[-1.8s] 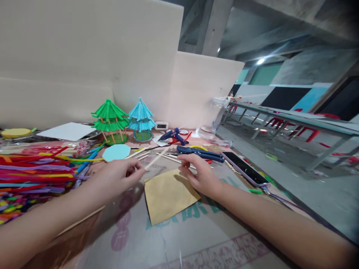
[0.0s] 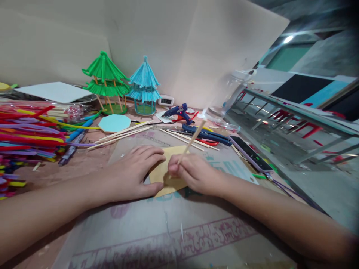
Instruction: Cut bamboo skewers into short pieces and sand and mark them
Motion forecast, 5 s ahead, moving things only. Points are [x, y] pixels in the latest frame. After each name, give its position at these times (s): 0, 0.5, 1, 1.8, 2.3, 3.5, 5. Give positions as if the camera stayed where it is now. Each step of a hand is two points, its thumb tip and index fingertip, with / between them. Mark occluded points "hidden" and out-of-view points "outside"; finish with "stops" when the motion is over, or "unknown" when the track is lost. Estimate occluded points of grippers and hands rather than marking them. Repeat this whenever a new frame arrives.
bamboo skewer: [190, 145] [189, 142] [189, 145] [191, 144] [200, 140] [191, 150] [193, 159]
left hand: [161, 185]/[167, 162] [161, 186]/[166, 161] [163, 169]/[165, 171] [161, 167]/[165, 169] [148, 150]/[150, 158] [160, 182]/[167, 166] [159, 182]/[167, 165]
right hand: [171, 166]/[171, 176] [171, 162]/[171, 173] [180, 145]/[172, 160] [179, 145]/[174, 159] [184, 145]/[179, 161] [171, 170]/[171, 181] [171, 171]/[173, 182]

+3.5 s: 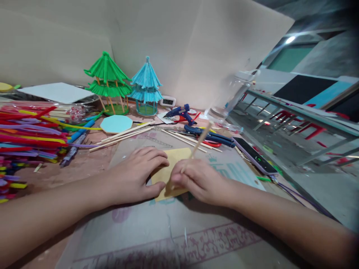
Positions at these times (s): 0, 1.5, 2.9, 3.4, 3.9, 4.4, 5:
bamboo skewer: [194, 152] [197, 161] [194, 131] [197, 130] [188, 146] [188, 148] [214, 128]
left hand: [163, 184]/[169, 168] [162, 184]/[170, 167] [162, 187]/[171, 168] [161, 188]/[170, 170] [165, 169]/[168, 170] [168, 173]/[167, 174] [162, 175]/[167, 163]
right hand: [174, 172]/[174, 183] [174, 174]/[176, 184] [180, 147]/[180, 154] [182, 144]/[184, 154] [185, 145]/[181, 153] [183, 149]/[179, 156] [198, 131]/[191, 141]

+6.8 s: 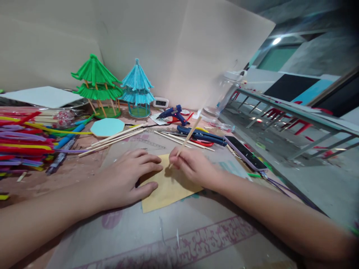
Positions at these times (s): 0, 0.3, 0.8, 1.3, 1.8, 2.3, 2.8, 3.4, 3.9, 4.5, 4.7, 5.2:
bamboo skewer: [188, 139] [184, 133] [187, 132] [181, 142] [176, 147] [190, 143] [189, 141] [191, 141] [187, 136] [206, 146] [194, 142] [183, 151]
yellow sandpaper sheet: [169, 182] [169, 180] [169, 181] [166, 178] [166, 178] [166, 178] [166, 178] [166, 178] [165, 178] [165, 177] [165, 178] [161, 176]
left hand: [156, 183]/[163, 170] [156, 183]/[163, 170] [156, 183]/[163, 170] [156, 168]/[159, 168] [157, 170]/[157, 173] [153, 164]/[149, 170] [151, 160]/[150, 168] [152, 183]/[167, 170] [153, 185]/[168, 174] [152, 184]/[166, 171] [152, 186]/[166, 171] [110, 152]/[108, 154]
right hand: [174, 151]/[174, 158] [172, 151]/[171, 158] [172, 150]/[172, 156] [176, 142]/[176, 147] [173, 148]/[170, 152] [175, 149]/[171, 152] [181, 140]/[176, 146] [179, 154]/[184, 161] [177, 154]/[181, 161] [185, 136]/[181, 134] [191, 133]/[184, 130] [182, 144]/[175, 142]

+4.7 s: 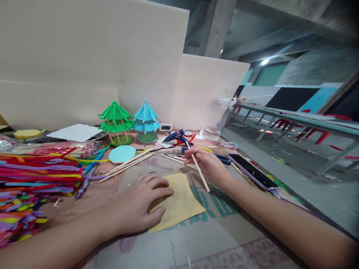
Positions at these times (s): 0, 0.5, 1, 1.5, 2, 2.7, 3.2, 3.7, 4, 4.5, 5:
bamboo skewer: [197, 164] [187, 174] [175, 187] [160, 203] hidden hidden hidden hidden hidden hidden hidden
bamboo skewer: hidden hidden [136, 159] [164, 197] [204, 153] [205, 154] [205, 154] [204, 150] [194, 159] stops
yellow sandpaper sheet: [173, 201] [170, 199] [170, 199] [170, 199] [172, 199] [172, 198] [171, 199] [166, 206] stops
left hand: [162, 210]/[174, 194] [126, 177]/[124, 179] [130, 173]/[121, 178] [166, 195]/[162, 203] [163, 202]/[169, 192] [163, 204]/[170, 194] [163, 204]/[171, 192] [163, 207]/[167, 198] [163, 208]/[174, 194] stops
right hand: [193, 157]/[187, 154] [187, 167]/[181, 165] [186, 168]/[180, 167] [183, 177]/[177, 172] [191, 154]/[188, 164] [188, 158]/[187, 167] [186, 160]/[185, 165] [183, 170]/[183, 173] [178, 176]/[180, 186] [176, 177]/[177, 183] [178, 175]/[178, 184]

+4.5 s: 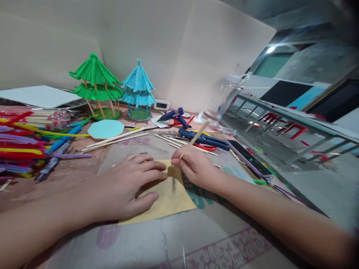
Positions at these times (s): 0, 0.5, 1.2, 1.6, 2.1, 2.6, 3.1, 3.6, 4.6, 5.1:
bamboo skewer: [192, 143] [194, 140] [198, 148] [198, 138] [199, 142] [198, 152] [193, 149] [194, 147] [200, 144] [205, 161]
left hand: [156, 194]/[168, 180] [157, 195]/[171, 179] [156, 195]/[169, 180] [156, 194]/[168, 180] [156, 194]/[167, 179] [155, 195]/[169, 180] [156, 197]/[170, 180] [155, 197]/[170, 180] [156, 196]/[169, 177] [163, 187]/[160, 186]
right hand: [174, 160]/[173, 166] [176, 158]/[175, 168] [176, 161]/[174, 169] [178, 162]/[177, 169] [179, 166]/[178, 174] [179, 170]/[176, 179] [178, 169]/[176, 178] [176, 170]/[173, 181] [172, 160]/[172, 170] [166, 179]/[165, 183]

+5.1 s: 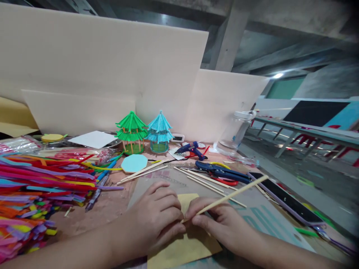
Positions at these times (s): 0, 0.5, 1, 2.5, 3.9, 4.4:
bamboo skewer: [223, 200] [205, 193] [206, 193] [208, 192] [209, 186] [207, 183]
left hand: [185, 226]/[182, 225] [181, 214]/[182, 219] [179, 214]/[181, 221] [175, 213]/[183, 213] [175, 231]/[185, 220] [174, 231]/[185, 220]
right hand: [188, 217]/[187, 222] [197, 194]/[193, 203] [197, 196]/[193, 204] [197, 196]/[194, 203] [195, 217]/[196, 227] [194, 212]/[194, 222]

